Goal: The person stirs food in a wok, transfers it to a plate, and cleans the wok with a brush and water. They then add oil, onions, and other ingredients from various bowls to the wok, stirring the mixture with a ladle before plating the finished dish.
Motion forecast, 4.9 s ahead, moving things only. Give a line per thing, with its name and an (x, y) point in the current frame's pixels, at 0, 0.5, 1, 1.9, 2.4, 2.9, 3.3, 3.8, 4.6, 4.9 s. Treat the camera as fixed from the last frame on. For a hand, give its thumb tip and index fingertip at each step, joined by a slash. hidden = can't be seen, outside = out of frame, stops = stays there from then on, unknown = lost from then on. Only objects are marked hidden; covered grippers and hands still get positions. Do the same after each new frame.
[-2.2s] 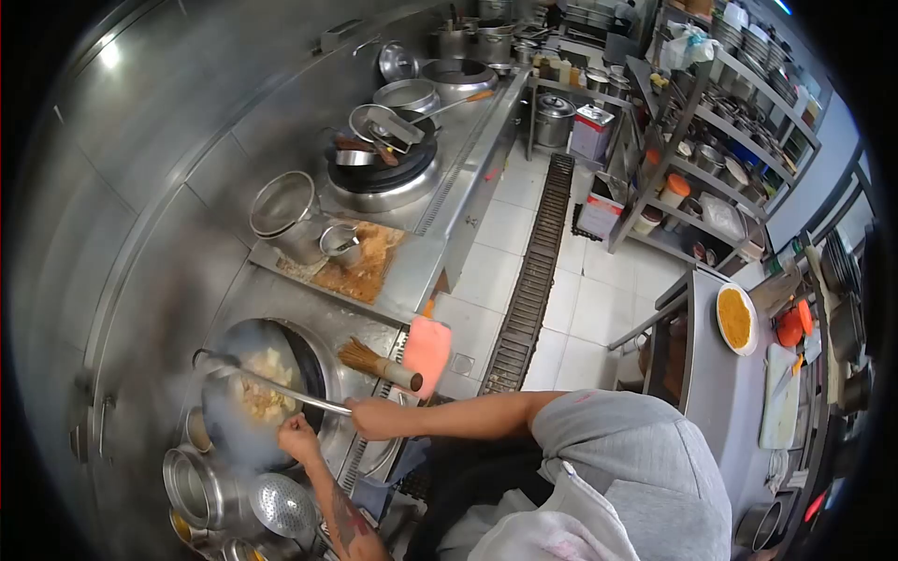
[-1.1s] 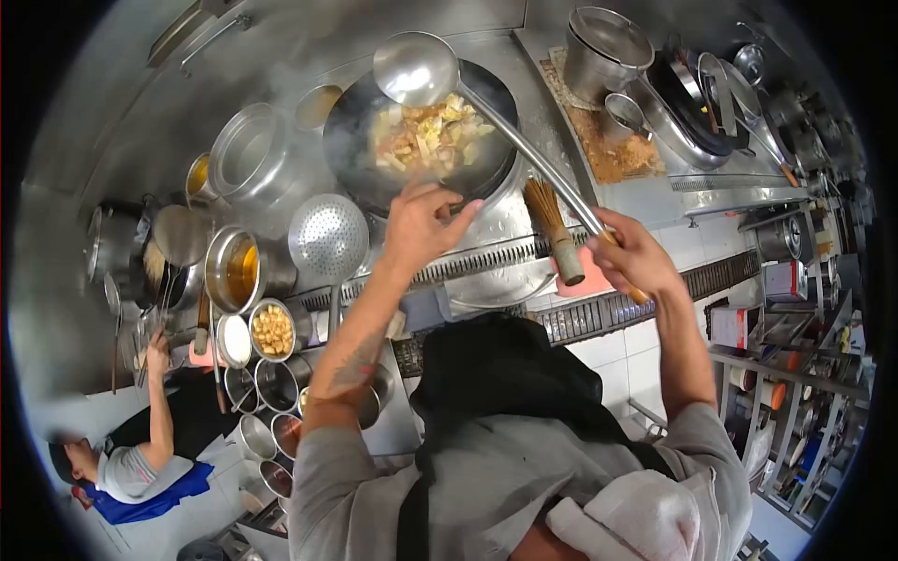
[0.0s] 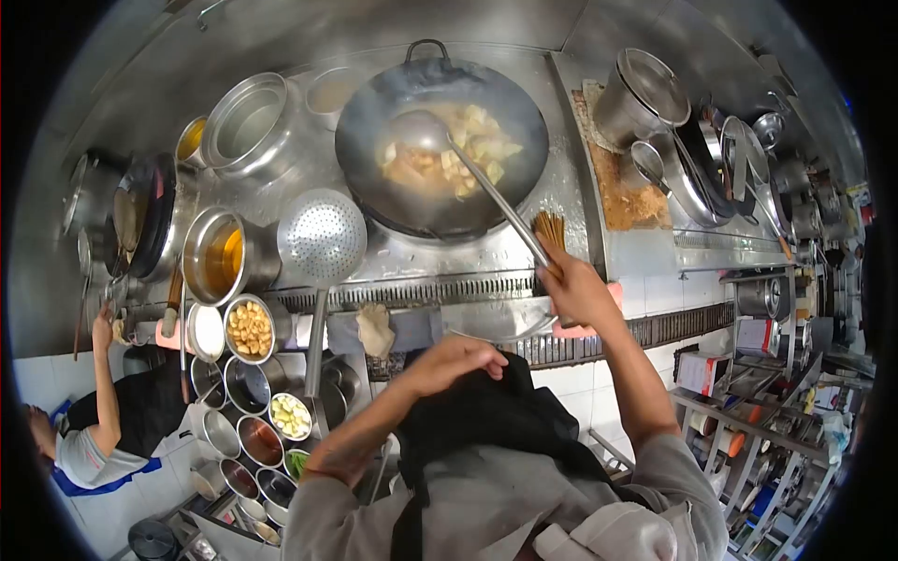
steel ladle with wooden handle: (484, 182) (496, 192) (501, 193) (558, 168) (349, 233) (258, 315) (263, 315) (267, 316) (224, 317) (254, 188)
left hand: (490, 350)/(500, 365) (488, 352)/(475, 338) (475, 419)/(466, 404) (401, 399)/(403, 388) (221, 375)/(232, 374) (213, 357)/(216, 352) (212, 357)/(216, 353) (213, 358)/(215, 354) (207, 375)/(222, 373) (209, 396)/(219, 395)
right hand: (545, 270)/(544, 237) (546, 273)/(544, 238) (541, 274)/(546, 246) (584, 206)/(586, 183) (372, 343)/(371, 328) (280, 365)/(253, 342) (284, 365)/(252, 342) (296, 370)/(268, 345) (204, 354)/(205, 359) (220, 241)/(222, 236)

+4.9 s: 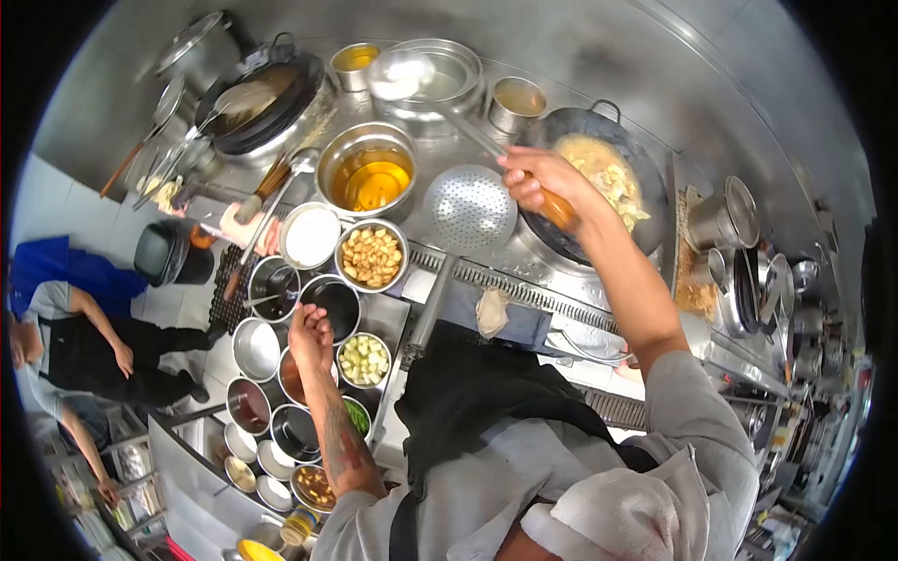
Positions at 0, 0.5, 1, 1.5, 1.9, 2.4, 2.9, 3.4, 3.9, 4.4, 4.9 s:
steel ladle with wooden handle: (474, 133) (610, 158) (642, 238) (626, 235) (618, 255) (640, 269) (641, 270) (646, 277) (646, 277) (646, 262) (677, 258)
left hand: (297, 301)/(311, 306) (455, 284)/(463, 294) (549, 307)/(537, 298) (637, 269)/(626, 267) (642, 271)/(625, 269) (640, 297)/(635, 294) (544, 385)/(539, 380) (545, 388)/(538, 382) (565, 410)/(563, 398) (599, 407)/(604, 391) (534, 311)/(510, 293)
right hand: (503, 155)/(484, 152) (643, 187)/(642, 191) (681, 283)/(673, 269) (661, 283)/(659, 268) (656, 300)/(651, 283) (673, 339)/(671, 314) (659, 333)/(670, 312) (514, 369)/(510, 364) (581, 384)/(581, 368) (665, 330)/(674, 310) (687, 316)/(683, 309)

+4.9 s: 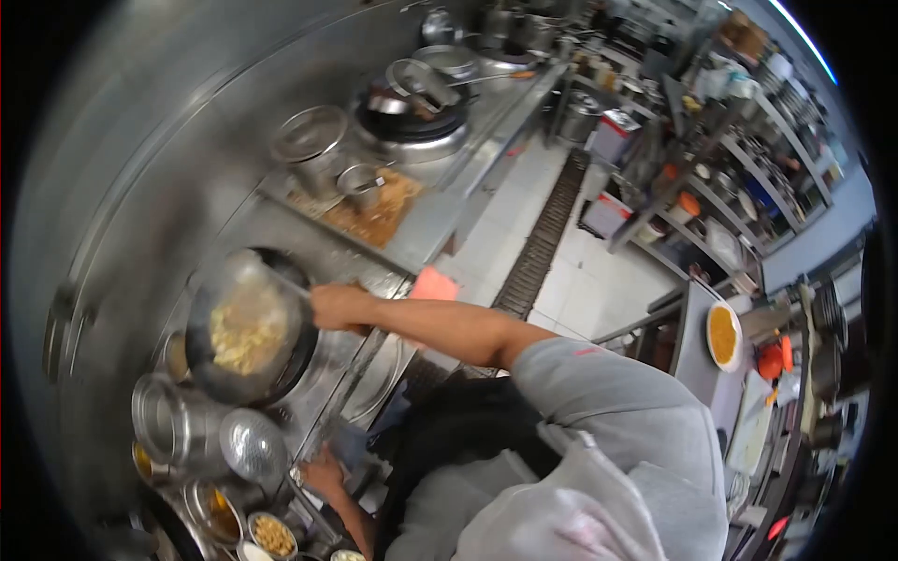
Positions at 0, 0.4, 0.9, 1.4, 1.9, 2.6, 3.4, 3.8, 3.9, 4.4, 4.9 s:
steel ladle with wooden handle: (292, 286) (315, 316) (296, 317) (312, 300) (276, 415) (292, 549) (255, 430) (260, 304) (269, 302) (234, 400) (231, 481)
small beige cloth: (303, 474) (320, 462) (314, 440) (326, 479) outside outside (312, 512) (356, 413) (356, 428) (343, 506) (345, 518)
left hand: (323, 443)/(305, 458) (332, 450)/(322, 458) (312, 437)/(314, 425) (318, 474)/(319, 459) outside/(312, 559) outside outside (377, 412)/(367, 409) (364, 415)/(364, 412) (343, 501)/(342, 487) (342, 512)/(336, 499)
right hand: (328, 313)/(328, 308) (339, 335)/(323, 328) (329, 328)/(312, 312) (379, 270)/(334, 275) (315, 468)/(307, 459) outside/(302, 557) (283, 476)/(271, 461) (311, 327)/(287, 308) (313, 323)/(291, 301) (245, 418)/(243, 423) (247, 496)/(235, 489)

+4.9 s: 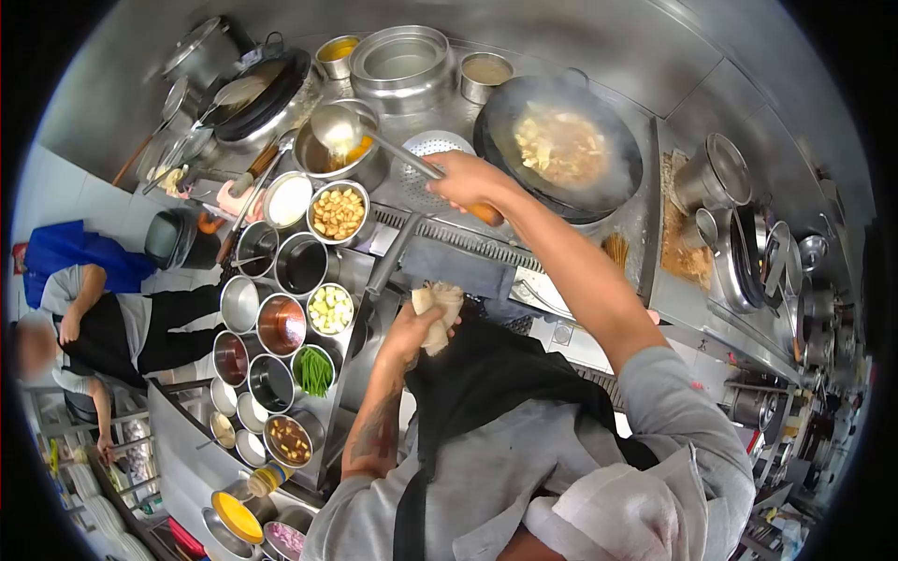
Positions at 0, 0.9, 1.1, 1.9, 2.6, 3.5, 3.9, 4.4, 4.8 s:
black wok: (560, 147) (561, 147) (568, 173) (565, 155) (566, 158) (559, 168) (575, 167) (593, 182) (659, 395)
steel ladle with wooden handle: (404, 157) (639, 206) (669, 256) (642, 238) (634, 231) (564, 299) (561, 269) (584, 274) (594, 460)
small beige cloth: (436, 311) (550, 206) (553, 258) (552, 221) (563, 215) (521, 259) (536, 256) (519, 226) (609, 389)
left hand: (442, 306)/(450, 293) (554, 187)/(561, 192) (560, 221)/(568, 226) (559, 197)/(562, 201) (569, 196)/(571, 199) (535, 240)/(536, 246) (552, 242)/(555, 254) (529, 233)/(525, 236) (612, 396)/(611, 399)
right hand: (431, 188)/(424, 169) (671, 281)/(672, 252) (718, 336)/(713, 291) (691, 309)/(689, 277) (644, 266)/(636, 265) (615, 388)/(610, 380) (604, 311)/(581, 308) (616, 311)/(607, 298) (599, 512)/(605, 501)

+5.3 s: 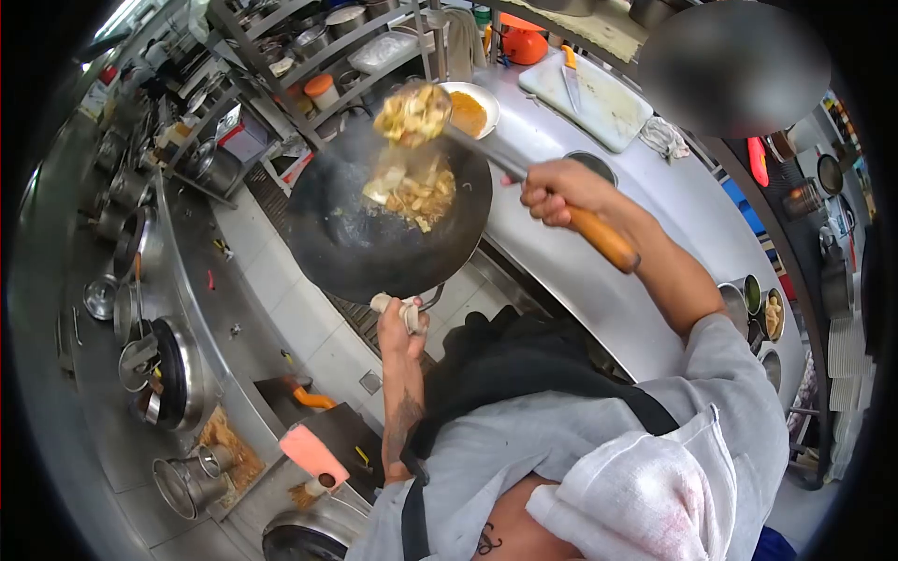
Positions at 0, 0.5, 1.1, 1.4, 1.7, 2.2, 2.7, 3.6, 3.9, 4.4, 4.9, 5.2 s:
black wok: (390, 210) (354, 218) (328, 240) (321, 245) (317, 256) (331, 263) (325, 218) (327, 249) (322, 249) (304, 241) (331, 263) (344, 282)
steel ladle with wooden handle: (502, 163) (510, 118) (425, 188) (368, 226) (375, 201) (377, 303) (466, 161) (505, 113) (447, 163) (381, 200) (368, 281) (388, 284)
small beige cloth: (400, 311) (359, 313) (332, 326) (329, 329) (327, 336) (345, 333) (337, 315) (335, 334) (333, 323) (316, 325) (341, 328) (341, 368)
left hand: (395, 294)/(400, 293) (359, 297)/(362, 295) (330, 312)/(334, 311) (324, 314)/(329, 315) (325, 320)/(328, 322) (340, 316)/(345, 317) (334, 299)/(340, 297) (329, 316)/(338, 317) (329, 310)/(334, 312) (317, 312)/(317, 311) (339, 315)/(337, 314) (338, 352)/(343, 352)
right hand: (525, 182)/(512, 182) (523, 137)/(528, 141) (450, 209)/(445, 193) (391, 243)/(383, 220) (393, 220)/(379, 193) (395, 292)/(386, 297) (497, 176)/(485, 168) (519, 140)/(521, 122) (473, 203)/(470, 178) (399, 210)/(384, 186) (413, 274)/(397, 281) (399, 269)/(393, 270)

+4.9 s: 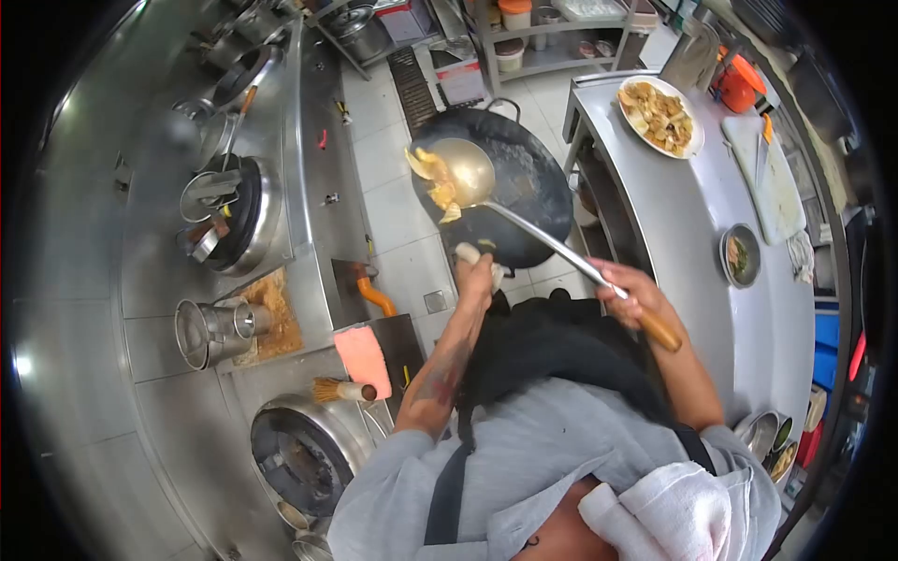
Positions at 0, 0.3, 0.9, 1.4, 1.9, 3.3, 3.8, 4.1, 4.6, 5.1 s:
black wok: (491, 189) (501, 217) (489, 197) (502, 227) (472, 209) (300, 479) (297, 468) stops
steel ladle with wooden handle: (547, 240) (572, 257) (561, 249) (641, 246) (752, 179) (312, 483) (307, 459) (307, 459) hidden hidden
small beige cloth: (480, 262) (468, 307) (482, 276) (471, 321) (458, 337) (337, 492) (418, 507) hidden hidden hidden
left hand: (486, 249)/(481, 246) (474, 290)/(478, 292) (493, 269)/(486, 263) (472, 304)/(482, 311) (459, 315)/(468, 324) (325, 495)/(325, 489) (413, 497)/(416, 500) (334, 503)/(328, 511) (327, 253)/(320, 248) (387, 76)/(390, 73)
right hand: (609, 269)/(583, 261) (604, 259)/(587, 250) (593, 262)/(577, 250) (669, 270)/(653, 255) (750, 210)/(753, 183) (343, 472)/(333, 464) (493, 303)/(503, 293) (606, 297)/(608, 300) (566, 257)/(571, 264) (570, 248)/(569, 255)

